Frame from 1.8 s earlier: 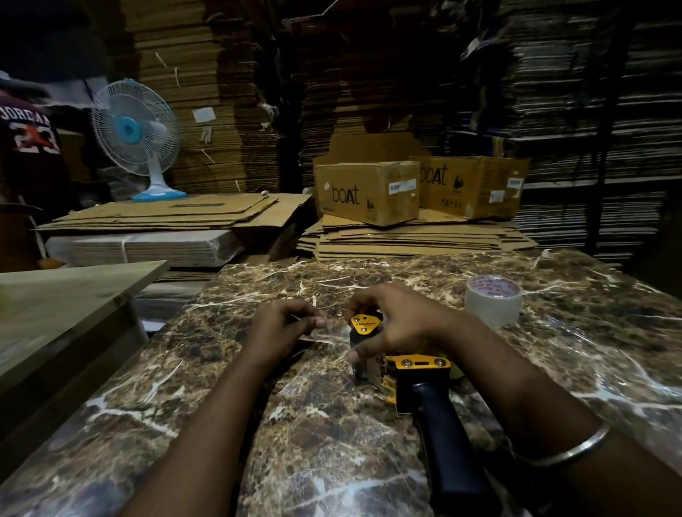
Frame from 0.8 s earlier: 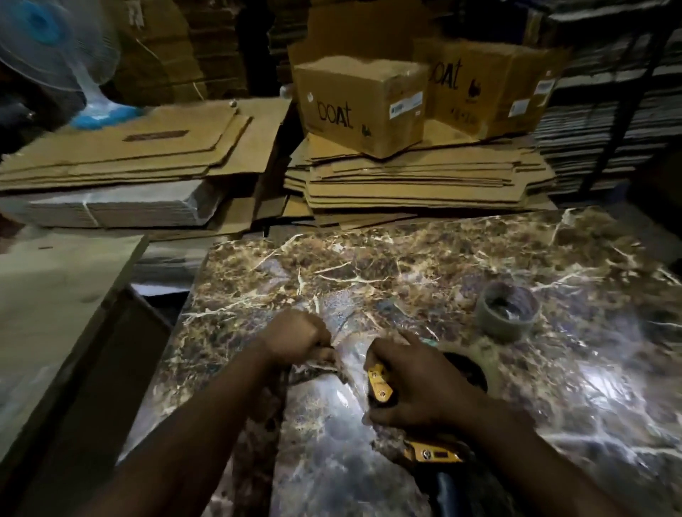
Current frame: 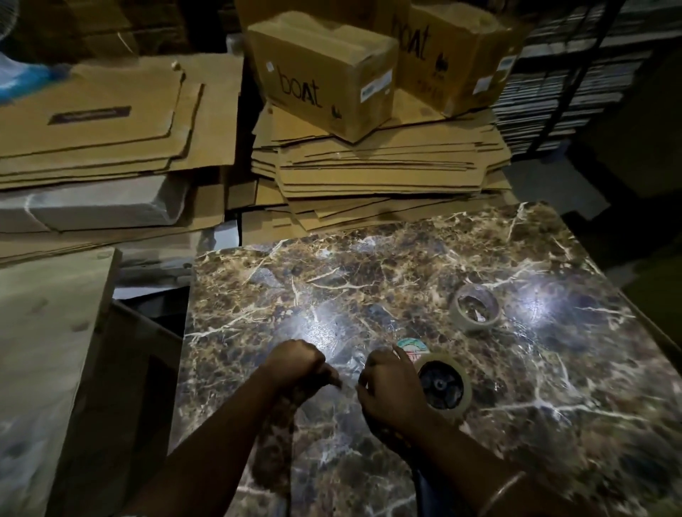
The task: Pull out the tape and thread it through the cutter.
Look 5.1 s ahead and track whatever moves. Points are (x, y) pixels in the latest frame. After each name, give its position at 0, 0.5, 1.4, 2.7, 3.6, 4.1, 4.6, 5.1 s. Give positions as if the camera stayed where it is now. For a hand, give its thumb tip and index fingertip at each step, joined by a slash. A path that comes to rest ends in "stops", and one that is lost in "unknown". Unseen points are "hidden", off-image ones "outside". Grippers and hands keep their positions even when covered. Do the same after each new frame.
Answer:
yellow and black tape dispenser with tape roll: (428, 410) (424, 412) (424, 412) (415, 411) (444, 380) (429, 354) (428, 349) (422, 352)
left hand: (329, 374)/(306, 372) (348, 363)/(338, 403) (343, 367)/(344, 376) (372, 347)/(371, 346) (384, 331)/(377, 330) (373, 327)/(378, 337) (382, 321)/(374, 321) (380, 342)/(385, 343)
right hand: (359, 386)/(365, 395) (363, 380)/(369, 390) (356, 376)/(365, 385) (430, 424)/(402, 449) (445, 403)/(430, 432) (435, 377)/(430, 403) (434, 370)/(438, 402) (439, 353)/(432, 402)

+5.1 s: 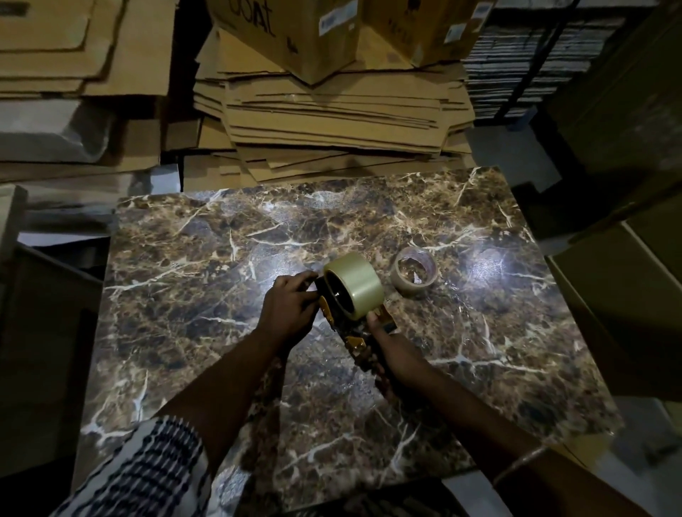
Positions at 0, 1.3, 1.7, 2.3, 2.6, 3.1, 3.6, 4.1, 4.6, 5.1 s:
yellow and black tape dispenser with tape roll: (353, 310) (385, 367) (383, 366) (376, 349) (376, 346) (370, 348) (357, 339) (420, 368) (459, 367) (487, 344)
left hand: (317, 299)/(323, 300) (358, 333)/(356, 311) (359, 338)/(355, 315) (354, 341)/(350, 320) (354, 340)/(351, 321) (346, 340)/(346, 317) (352, 341)/(345, 302) (358, 340)/(356, 313) (361, 338)/(346, 298) (361, 340)/(346, 300)
right hand: (367, 312)/(359, 357) (407, 385)/(412, 432) (402, 380)/(415, 426) (407, 381)/(413, 371) (403, 379)/(412, 377) (397, 358)/(415, 383) (381, 342)/(409, 358) (431, 381)/(454, 397) (481, 376)/(474, 428) (496, 347)/(481, 379)

